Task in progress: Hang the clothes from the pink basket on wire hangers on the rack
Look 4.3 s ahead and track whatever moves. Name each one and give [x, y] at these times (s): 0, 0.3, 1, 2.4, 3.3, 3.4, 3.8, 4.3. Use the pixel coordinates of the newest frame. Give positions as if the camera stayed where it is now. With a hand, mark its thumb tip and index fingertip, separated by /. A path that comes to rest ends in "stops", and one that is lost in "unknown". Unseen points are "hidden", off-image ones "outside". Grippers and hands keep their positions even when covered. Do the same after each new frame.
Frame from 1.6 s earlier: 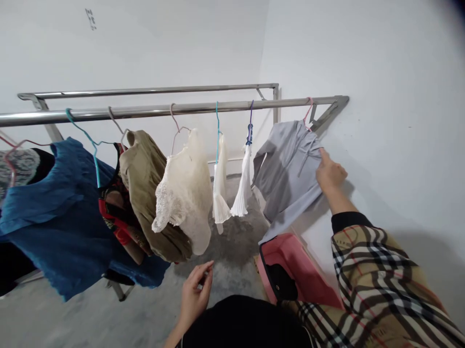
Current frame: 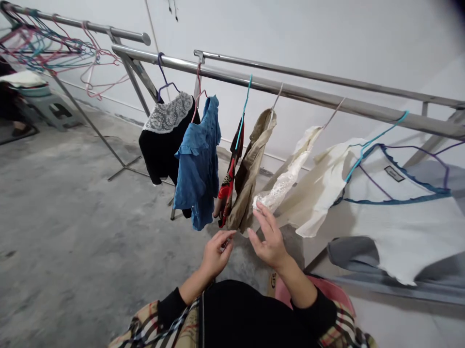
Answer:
khaki garment: [251, 169] [252, 167] [262, 166] [258, 170] stops
cream lace top: [287, 179] [287, 179] [287, 179] [313, 181] [306, 184] stops
left hand: [231, 241]/[237, 233] [228, 233]/[234, 225] [221, 229]/[228, 224] [255, 236]/[261, 232] [264, 238]/[264, 223] [247, 225]/[245, 211] [166, 169]/[146, 153] [160, 114]/[155, 101]
right hand: [251, 230]/[253, 209] [248, 188]/[260, 177] [254, 213]/[255, 209] [318, 219]/[311, 216] [300, 235]/[291, 228] [290, 240]/[282, 232] [266, 245]/[259, 240] [225, 233]/[221, 230]

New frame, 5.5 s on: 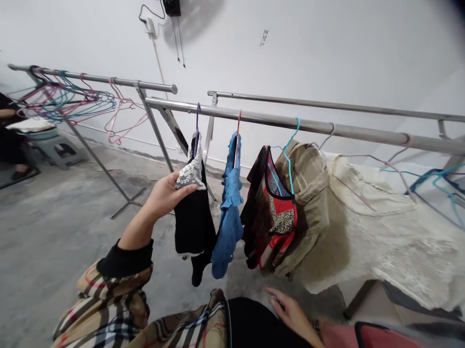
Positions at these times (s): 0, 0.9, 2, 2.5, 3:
black top with lace collar: [192, 208] [194, 197] [195, 191] [197, 188] [204, 186]
left hand: [197, 187]/[192, 182] [179, 195]/[181, 188] [169, 197]/[168, 194] [173, 197]/[174, 198] [188, 203]/[189, 197]

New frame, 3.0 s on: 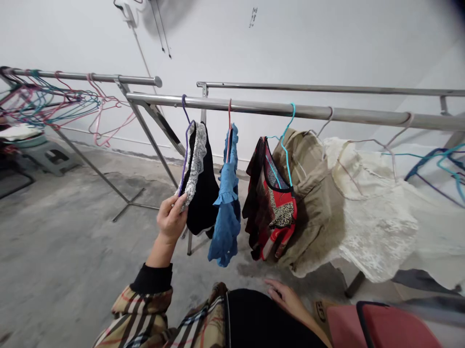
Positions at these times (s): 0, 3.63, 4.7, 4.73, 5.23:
black top with lace collar: [199, 184] [425, 314] hidden hidden hidden
blue ruffled blouse: [226, 198] [248, 186] [227, 225] [226, 224] [227, 209]
pink wire hanger: [230, 131] [224, 126] [230, 156] stops
left hand: [184, 204]/[184, 197] [256, 188]/[238, 184] [237, 208]/[235, 210] [237, 208]/[235, 211] [245, 217]/[242, 208]
right hand: [268, 289]/[261, 282] [380, 316]/[362, 303] [233, 194]/[230, 195] [233, 194]/[230, 195] [232, 203]/[232, 194]

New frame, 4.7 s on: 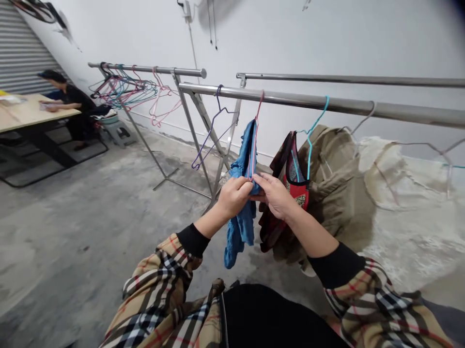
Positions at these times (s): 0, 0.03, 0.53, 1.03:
blue ruffled blouse: [241, 198] [240, 198] [244, 186] [252, 202]
pink wire hanger: [254, 143] [255, 143] [255, 143] [240, 128]
left hand: [252, 188]/[251, 190] [252, 188]/[251, 191] [257, 196]/[257, 188] [218, 157]/[222, 156]
right hand: [250, 174]/[248, 176] [250, 174]/[248, 176] [249, 183]/[250, 177] [268, 183]/[267, 179]

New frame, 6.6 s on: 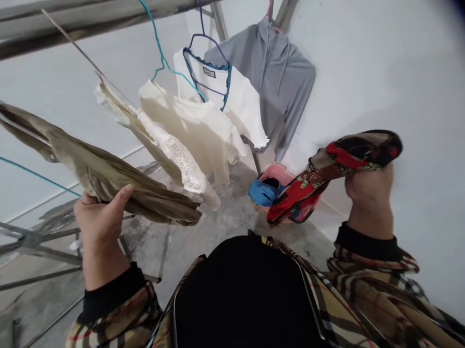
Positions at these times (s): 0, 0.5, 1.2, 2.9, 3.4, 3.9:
red and black patterned top: [331, 169] [296, 184] [271, 195] hidden hidden hidden
khaki garment: [102, 172] [106, 185] [110, 201] [257, 213] [269, 201] [279, 192]
cream lace top: [163, 150] [163, 150] [163, 150] [163, 150] [155, 138] [159, 152]
left hand: [133, 188]/[115, 180] [125, 197]/[106, 215] [124, 209]/[119, 213] [183, 171]/[141, 143] [185, 142]/[173, 141] [172, 155]/[156, 161]

